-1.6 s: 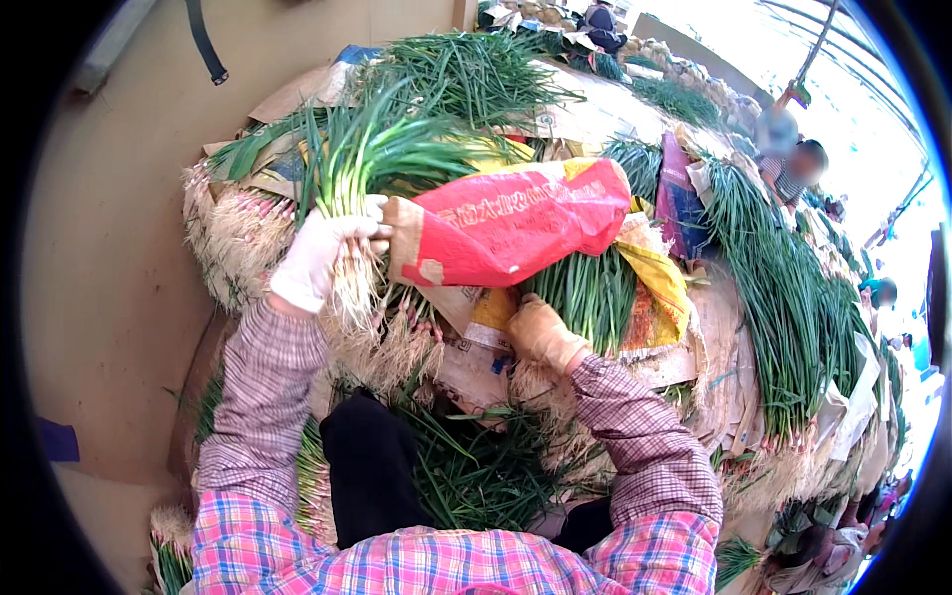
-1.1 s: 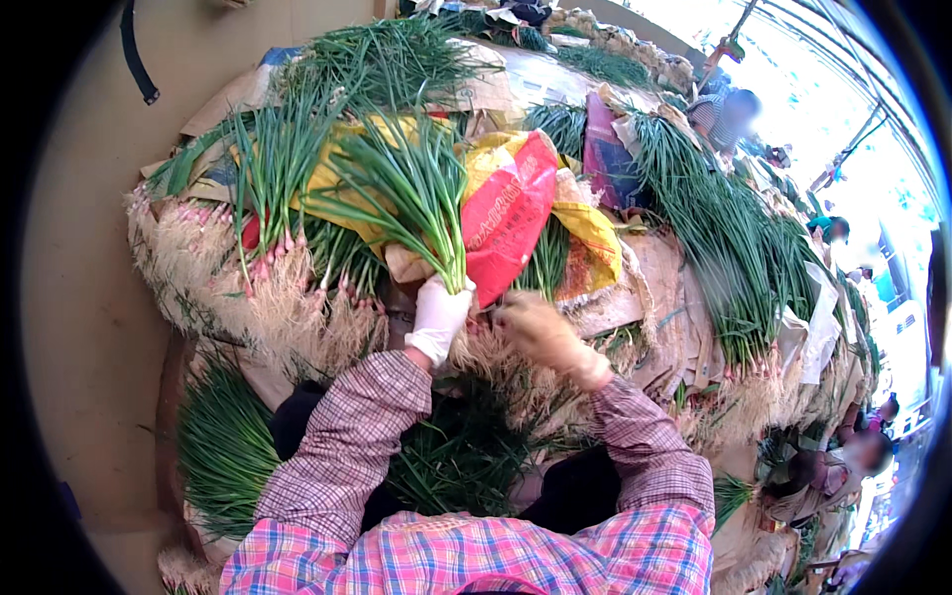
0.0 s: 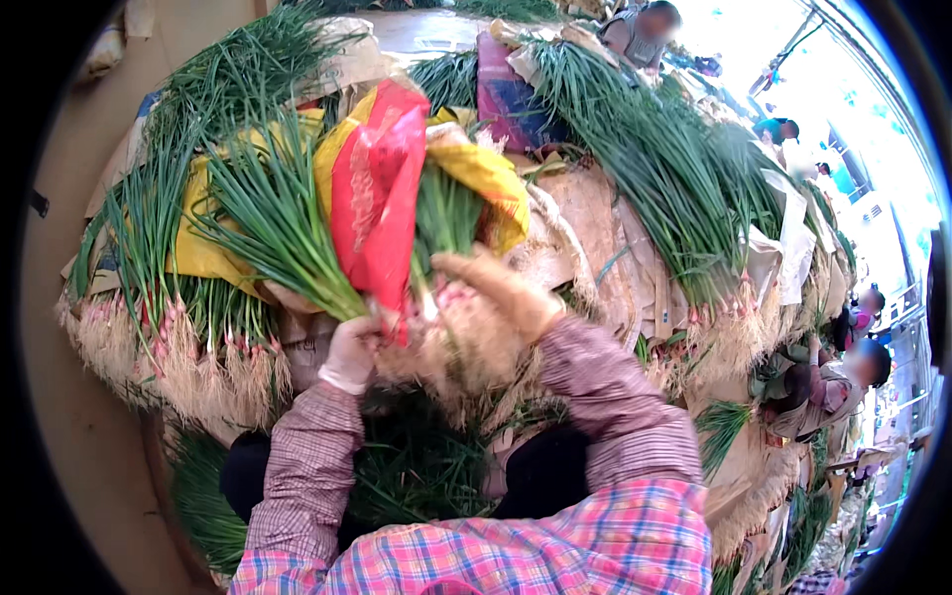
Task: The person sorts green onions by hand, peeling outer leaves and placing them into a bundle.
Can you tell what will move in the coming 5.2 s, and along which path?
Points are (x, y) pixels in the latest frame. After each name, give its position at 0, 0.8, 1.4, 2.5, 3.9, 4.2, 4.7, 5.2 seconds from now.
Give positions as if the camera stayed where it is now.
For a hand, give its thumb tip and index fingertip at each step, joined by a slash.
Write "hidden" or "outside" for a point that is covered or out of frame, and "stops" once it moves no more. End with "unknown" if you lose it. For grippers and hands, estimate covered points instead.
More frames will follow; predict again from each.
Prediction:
bunch of green onions: (305, 256) (265, 353) (354, 282) (332, 345) (332, 374) (360, 369) (354, 375) (330, 365)
red and yellow woven sack: (394, 193) (401, 201) (365, 240) stops
left hand: (377, 323)/(384, 327) (335, 409)/(328, 390) (391, 350)/(401, 349) (370, 393)/(375, 388) (376, 421)/(387, 402) (411, 425)/(411, 416) (404, 432)/(402, 420) (378, 422)/(380, 408)
right hand: (445, 261)/(442, 258) (506, 203)/(507, 199) (377, 451)/(372, 440) (556, 348)/(550, 341) (434, 382)/(445, 377) (431, 423)/(439, 421) (473, 357)/(482, 351) (596, 340)/(586, 332)

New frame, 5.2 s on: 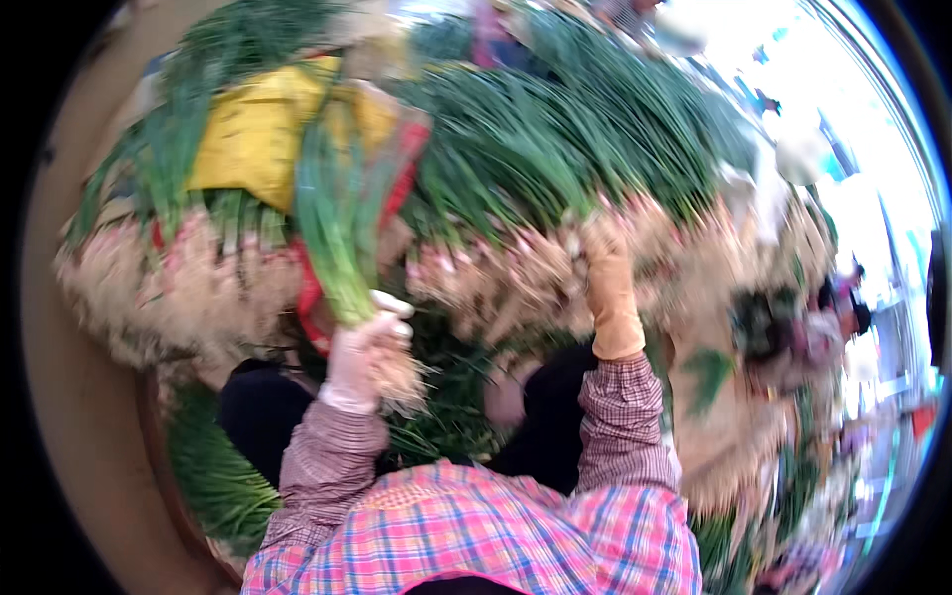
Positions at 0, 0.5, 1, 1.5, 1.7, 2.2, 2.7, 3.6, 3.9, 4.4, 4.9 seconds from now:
bunch of green onions: (342, 260) (326, 262) (332, 259) (329, 241) (339, 229) (335, 237) (337, 233) (337, 176) (260, 127) (299, 257) (338, 258)
handful of loose onion leaves: hidden hidden hidden hidden hidden hidden hidden (788, 404) (646, 399) (411, 391) hidden
left hand: (387, 314)/(388, 303) (366, 316)/(366, 303) (355, 321)/(355, 306) (343, 314)/(342, 297) (350, 302)/(352, 288) (344, 298)/(347, 285) (346, 302)/(349, 288) (307, 199)/(329, 174) (316, 155)/(333, 132) (343, 317)/(341, 304) (384, 315)/(384, 303)
right hand: (583, 230)/(574, 225) (578, 429)/(584, 427) (612, 331)/(609, 321) (601, 434)/(597, 422) (604, 434)/(601, 422) (511, 455)/(517, 434) (505, 459)/(505, 456) (773, 434)/(784, 426) (643, 404)/(650, 384) (406, 426)/(399, 410) (407, 281)/(421, 282)

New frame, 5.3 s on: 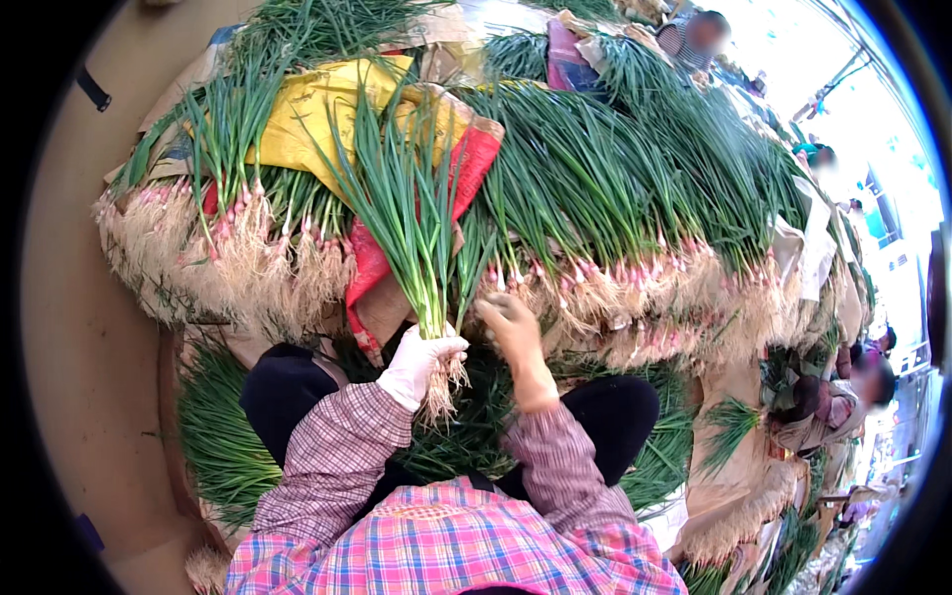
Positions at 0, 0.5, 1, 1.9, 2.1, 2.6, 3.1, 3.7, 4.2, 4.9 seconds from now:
bunch of green onions: (422, 271) (440, 294) (396, 211) (403, 282) (421, 274) (425, 284) (422, 292) (425, 298) (405, 274) (429, 278)
left hand: (464, 339)/(456, 336) (481, 364)/(477, 359) (437, 345)/(435, 300) (442, 335)/(449, 325) (447, 331)/(453, 317) (458, 345)/(469, 336) (460, 350)/(465, 335) (459, 349)/(468, 343) (441, 336)/(448, 313) (461, 341)/(464, 334)
right hand: (477, 308)/(477, 313) (499, 342)/(491, 344) (555, 253)/(558, 249) (478, 315)/(477, 314) (514, 255)/(524, 257) (470, 292)/(459, 282) (501, 305)/(493, 300) (470, 330)/(459, 320) (492, 337)/(503, 337) (474, 311)/(478, 309)

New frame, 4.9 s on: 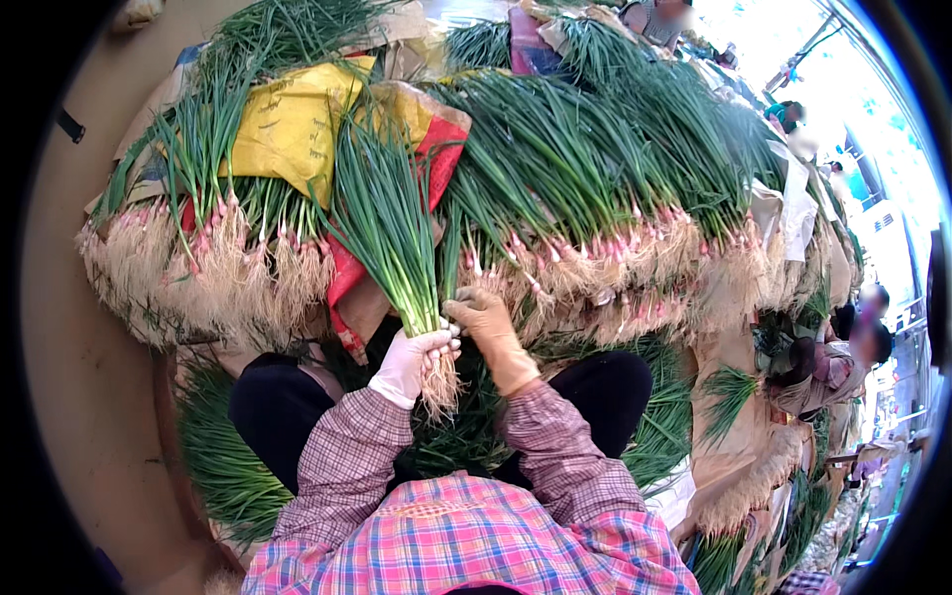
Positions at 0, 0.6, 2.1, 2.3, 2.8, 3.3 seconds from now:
bunch of green onions: (408, 271) (409, 276) (397, 273) (409, 262) (409, 271) (386, 291)
left hand: (445, 330)/(448, 323) (450, 335)/(455, 315) (441, 334)/(443, 314) (449, 334)/(451, 321) (445, 339)/(449, 330) (417, 352)/(426, 334)
right hand: (455, 299)/(459, 297) (502, 253)/(505, 253) (493, 240)/(502, 243) (468, 294)/(463, 298) (447, 294)/(446, 301) (461, 329)/(469, 322)

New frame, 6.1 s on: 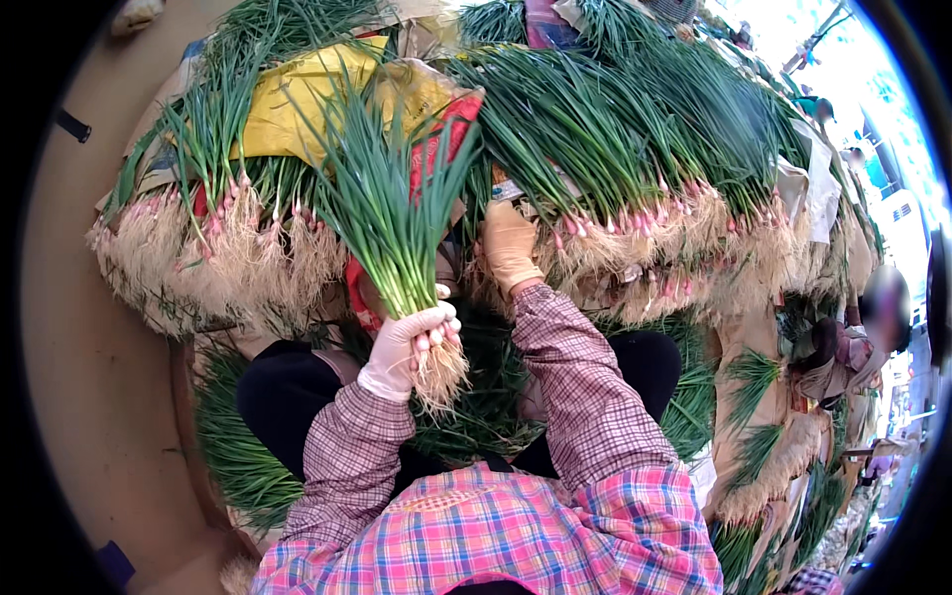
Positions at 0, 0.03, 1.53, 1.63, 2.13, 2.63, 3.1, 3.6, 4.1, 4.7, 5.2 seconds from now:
bunch of green onions: (402, 256) (400, 259) (394, 274) (406, 277) (413, 275) (395, 295) (318, 212) (399, 277) (392, 286) (408, 289) (413, 302)
single green onion: hidden hidden hidden hidden hidden hidden hidden (512, 244) (487, 248) (460, 272) hidden
left hand: (443, 309)/(444, 290) (442, 310)/(444, 290) (442, 325)/(443, 315) (444, 323)/(446, 303) (451, 327)/(460, 311) (403, 387)/(413, 352) (380, 311)/(386, 253) (443, 327)/(448, 307) (434, 341)/(440, 317) (454, 345)/(458, 327) (459, 362)/(458, 347)
right hand: (486, 218)/(494, 217) (486, 220)/(494, 219) (464, 261)/(472, 264) (479, 228)/(495, 228) (472, 261)/(459, 262) (473, 287)/(468, 288) (488, 224)/(499, 214) (545, 280)/(541, 274) (495, 285)/(492, 290) (469, 297)/(471, 297) (455, 288)/(463, 288)

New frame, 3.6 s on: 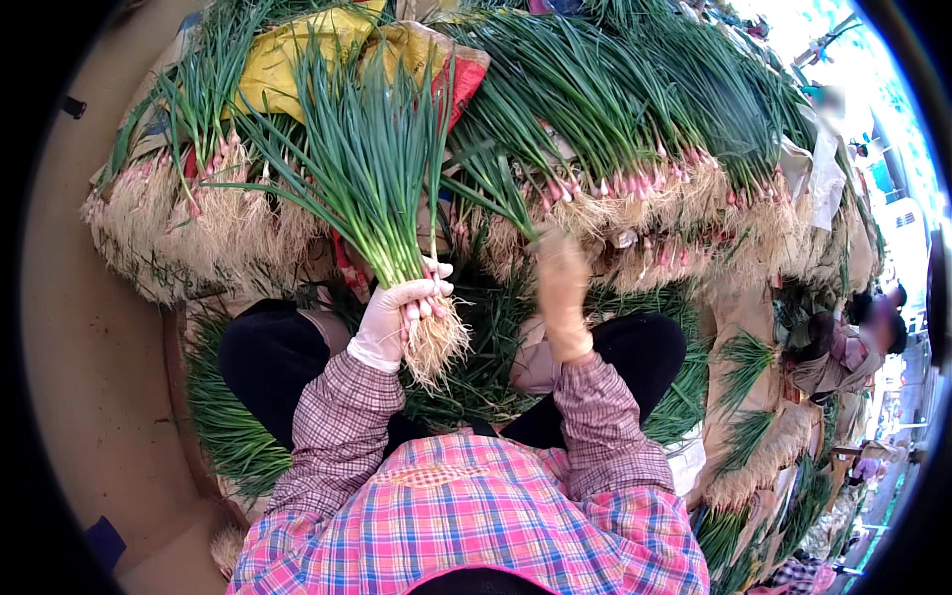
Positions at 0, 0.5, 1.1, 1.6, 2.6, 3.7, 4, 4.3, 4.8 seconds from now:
bunch of green onions: (387, 231) (379, 239) (397, 244) (402, 258) (396, 256) (403, 258) (408, 247) (415, 246) (421, 243)
single green onion: (506, 201) (479, 204) (450, 227) hidden hidden hidden hidden hidden hidden
left hand: (430, 283)/(436, 262) (420, 297)/(428, 272) (441, 301)/(447, 284) (446, 321)/(446, 305) (434, 316)/(441, 301) (435, 315)/(442, 302) (441, 313)/(449, 297) (454, 314)/(463, 295) (464, 309)/(477, 296)
right hand: (539, 239)/(535, 233) (486, 242)/(483, 247) (459, 253)/(461, 254) (445, 244)/(454, 245) (449, 262)/(448, 259) (444, 286)/(455, 283) (452, 266)/(449, 265) (481, 256)/(486, 263) (483, 278)/(488, 274)

